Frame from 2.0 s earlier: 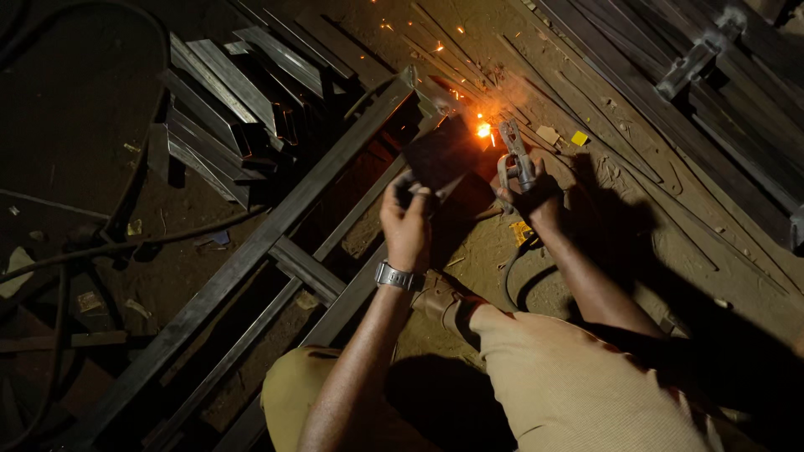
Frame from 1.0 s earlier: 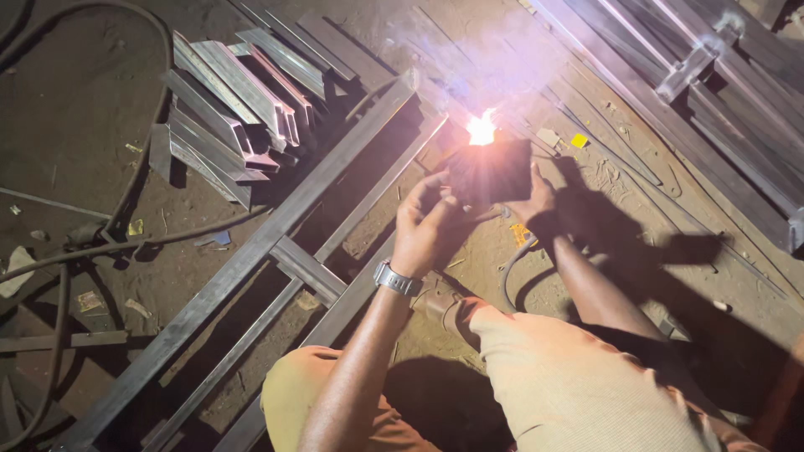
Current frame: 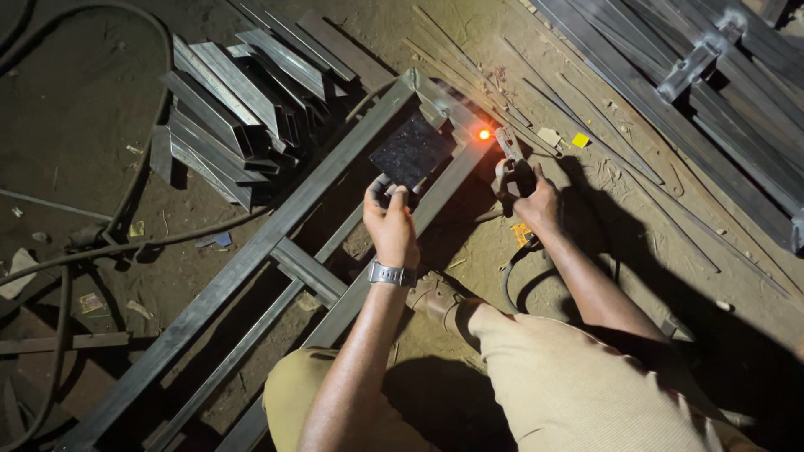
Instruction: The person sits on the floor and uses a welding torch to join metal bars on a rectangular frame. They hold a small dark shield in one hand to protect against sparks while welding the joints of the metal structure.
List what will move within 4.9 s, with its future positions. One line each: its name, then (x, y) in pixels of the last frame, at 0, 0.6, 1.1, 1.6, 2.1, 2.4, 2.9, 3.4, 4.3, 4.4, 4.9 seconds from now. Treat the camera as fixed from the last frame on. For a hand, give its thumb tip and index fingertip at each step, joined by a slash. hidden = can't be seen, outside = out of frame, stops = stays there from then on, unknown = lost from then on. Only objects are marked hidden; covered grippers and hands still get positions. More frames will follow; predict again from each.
small dark welding shield glass: (410, 152) (447, 189) (356, 272) (360, 361) (356, 327) (354, 305) hidden hidden hidden hidden hidden
welding electrode holder with cable: (514, 163) (527, 158) (551, 169) (539, 127) (524, 73) (465, 139) (478, 161) (480, 169) (459, 175) (459, 176) (452, 176)
left hand: (400, 186)/(389, 175) (410, 193)/(410, 178) (340, 239)/(347, 242) (353, 340)/(348, 336) (353, 348)/(346, 346) (355, 294)/(346, 295) (407, 181)/(403, 180) (422, 166)/(419, 164) (416, 161)/(413, 160) (416, 160)/(415, 159) (428, 174)/(427, 174)
right hand: (500, 195)/(541, 165) (510, 192)/(534, 162) (534, 202)/(550, 182) (515, 166)/(532, 147) (511, 121)/(532, 93) (461, 165)/(472, 149) (465, 183)/(477, 176) (466, 198)/(489, 180) (450, 206)/(480, 178) (451, 209)/(482, 179) (446, 208)/(471, 185)

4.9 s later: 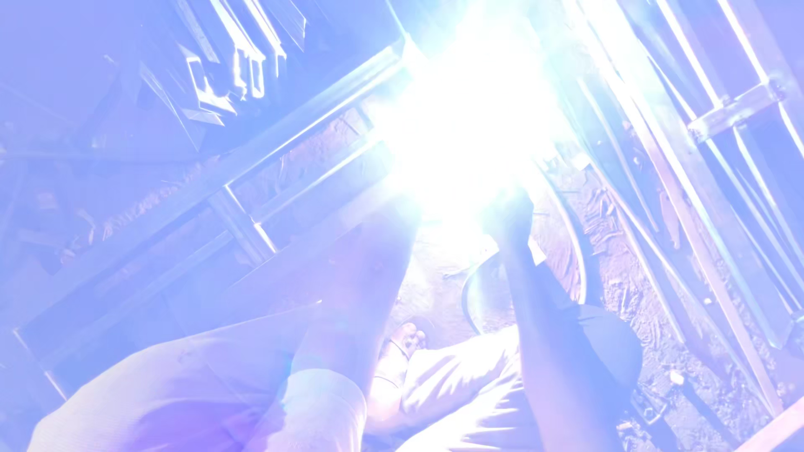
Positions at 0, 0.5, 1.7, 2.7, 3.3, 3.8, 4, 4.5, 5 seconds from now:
small dark welding shield glass: hidden hidden (374, 147) outside outside outside (34, 212) (139, 168) (157, 177)
welding electrode holder with cable: (491, 164) (484, 161) (479, 140) (574, 63) (317, 26) (339, 76) (352, 99) (348, 90) (340, 87)
left hand: (467, 152)/(466, 151) (457, 123)/(458, 121) (339, 126)/(354, 132) outside outside (21, 212)/(1, 202) (73, 256)/(58, 247) (173, 207)/(147, 199) (193, 211)/(166, 206)
right hand: (471, 198)/(508, 180) (465, 191)/(508, 163) (454, 178)/(488, 158) (458, 107)/(635, 35) (317, 36)/(322, 36) (352, 114)/(356, 84) (362, 135)/(369, 97) (356, 125)/(366, 84) (351, 125)/(361, 73)

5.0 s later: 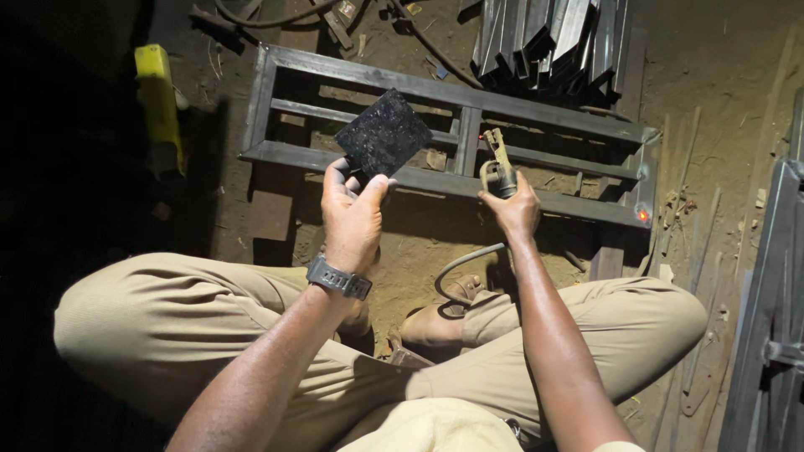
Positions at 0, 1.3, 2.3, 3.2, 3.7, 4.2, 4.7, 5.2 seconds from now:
small dark welding shield glass: (384, 134) (492, 196) (426, 162) (399, 157) (495, 207) (454, 173) (410, 160) (493, 206)
left hand: (382, 178)/(363, 153) (449, 225)/(453, 193) (412, 204)/(400, 179) (395, 196)/(382, 179) (449, 231)/(453, 208) (425, 211)/(420, 186) (403, 198)/(390, 178) (452, 231)/(457, 208)
right hand: (481, 193)/(520, 170) (483, 196)/(507, 174) (478, 194)/(506, 179) (478, 197)/(504, 180) (480, 199)/(499, 180) (482, 196)/(503, 179) (478, 198)/(499, 182) (478, 198)/(496, 180)

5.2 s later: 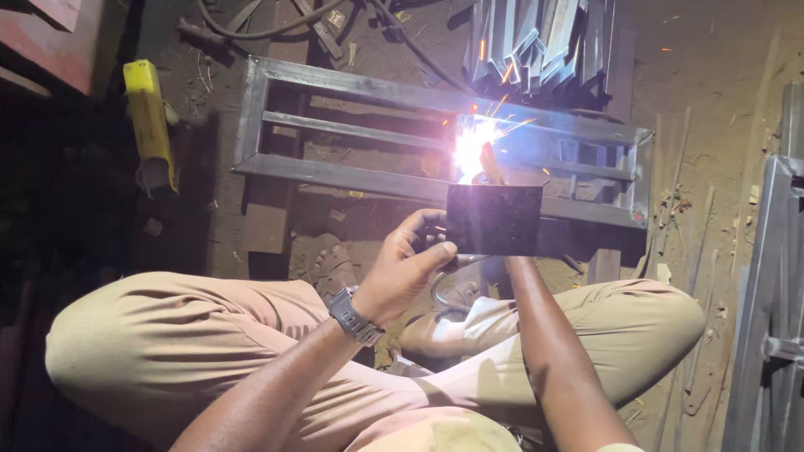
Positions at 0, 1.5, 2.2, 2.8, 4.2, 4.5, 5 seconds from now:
small dark welding shield glass: (494, 220) (487, 209) (403, 169) (483, 211) (480, 211) (402, 169) (458, 195)
left hand: (452, 247)/(457, 222) (447, 243)/(449, 213) (396, 214)/(384, 190) (440, 239)/(439, 212) (441, 242)/(440, 214) (398, 211)/(388, 190) (429, 233)/(424, 205)

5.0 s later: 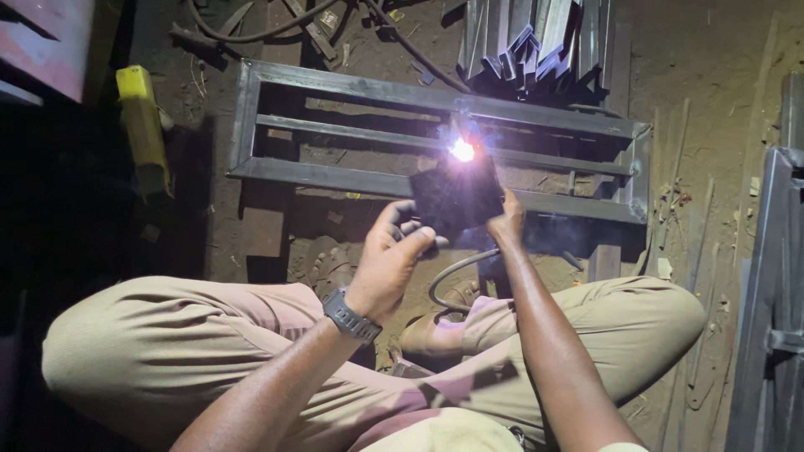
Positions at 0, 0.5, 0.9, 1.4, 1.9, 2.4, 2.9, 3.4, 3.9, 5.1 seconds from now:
small dark welding shield glass: (456, 195) (466, 207) (384, 139) (303, 54) (194, 12) (363, 67) outside hidden hidden hidden
welding electrode holder with cable: (490, 173) (493, 158) (529, 172) (681, 163) (622, 77) (522, 66) (527, 36) (560, 95) (554, 138) (526, 168)
left hand: (428, 232)/(423, 206) (428, 230)/(428, 206) (363, 175)/(354, 154) (234, 101)/(231, 75) (100, 107)/(106, 48) (329, 64)/(326, 53) (266, 5)/outside (159, 151)/(161, 147) (178, 196)/(181, 196) (200, 222)/(199, 230)
right hand: (474, 202)/(495, 186) (491, 189)/(499, 182) (525, 175)/(523, 171) (670, 174)/(659, 151) (592, 126)/(619, 105) (535, 119)/(545, 85) (534, 94)/(555, 62) (565, 142)/(587, 108) (558, 183)/(587, 148) (529, 210)/(557, 167)

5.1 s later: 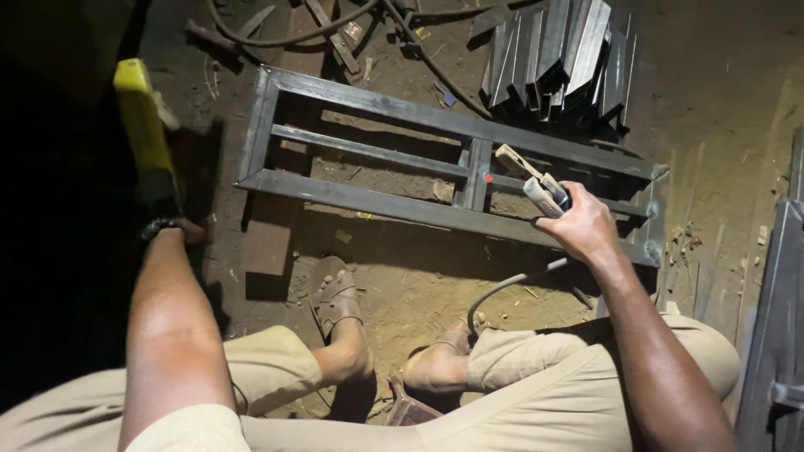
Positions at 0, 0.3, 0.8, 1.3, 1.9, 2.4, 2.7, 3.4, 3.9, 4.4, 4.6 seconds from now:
small dark welding shield glass: hidden (274, 226) (376, 156) (421, 188) (418, 188) (402, 159) (364, 68) (485, 147) (494, 166) (458, 138) (492, 170)
welding electrode holder with cable: (535, 183) (536, 164) (528, 184) (498, 184) (495, 184) (542, 180) (604, 170) (567, 191) (566, 195) stops
long thin welding electrode rod: hidden (227, 192) (283, 50) (369, 138) (363, 126) (456, 53) (536, 93) (524, 133) (536, 142) (513, 130) (534, 142)
left hand: (210, 225)/(207, 233) (279, 213)/(283, 221) (393, 91)/(397, 82) (446, 137)/(455, 128) (446, 138)/(453, 131) (387, 111)/(394, 121) (338, 71)/(343, 74) (446, 178)/(448, 158) (451, 184)/(456, 164) (430, 171)/(429, 154) (454, 193)/(456, 170)
right hand: (538, 222)/(565, 184) (536, 207)/(562, 171) (518, 216)/(522, 204) (491, 226)/(491, 211) (492, 225)/(491, 216) (547, 203)/(537, 182) (576, 215)/(597, 182) (537, 240)/(593, 197) stops

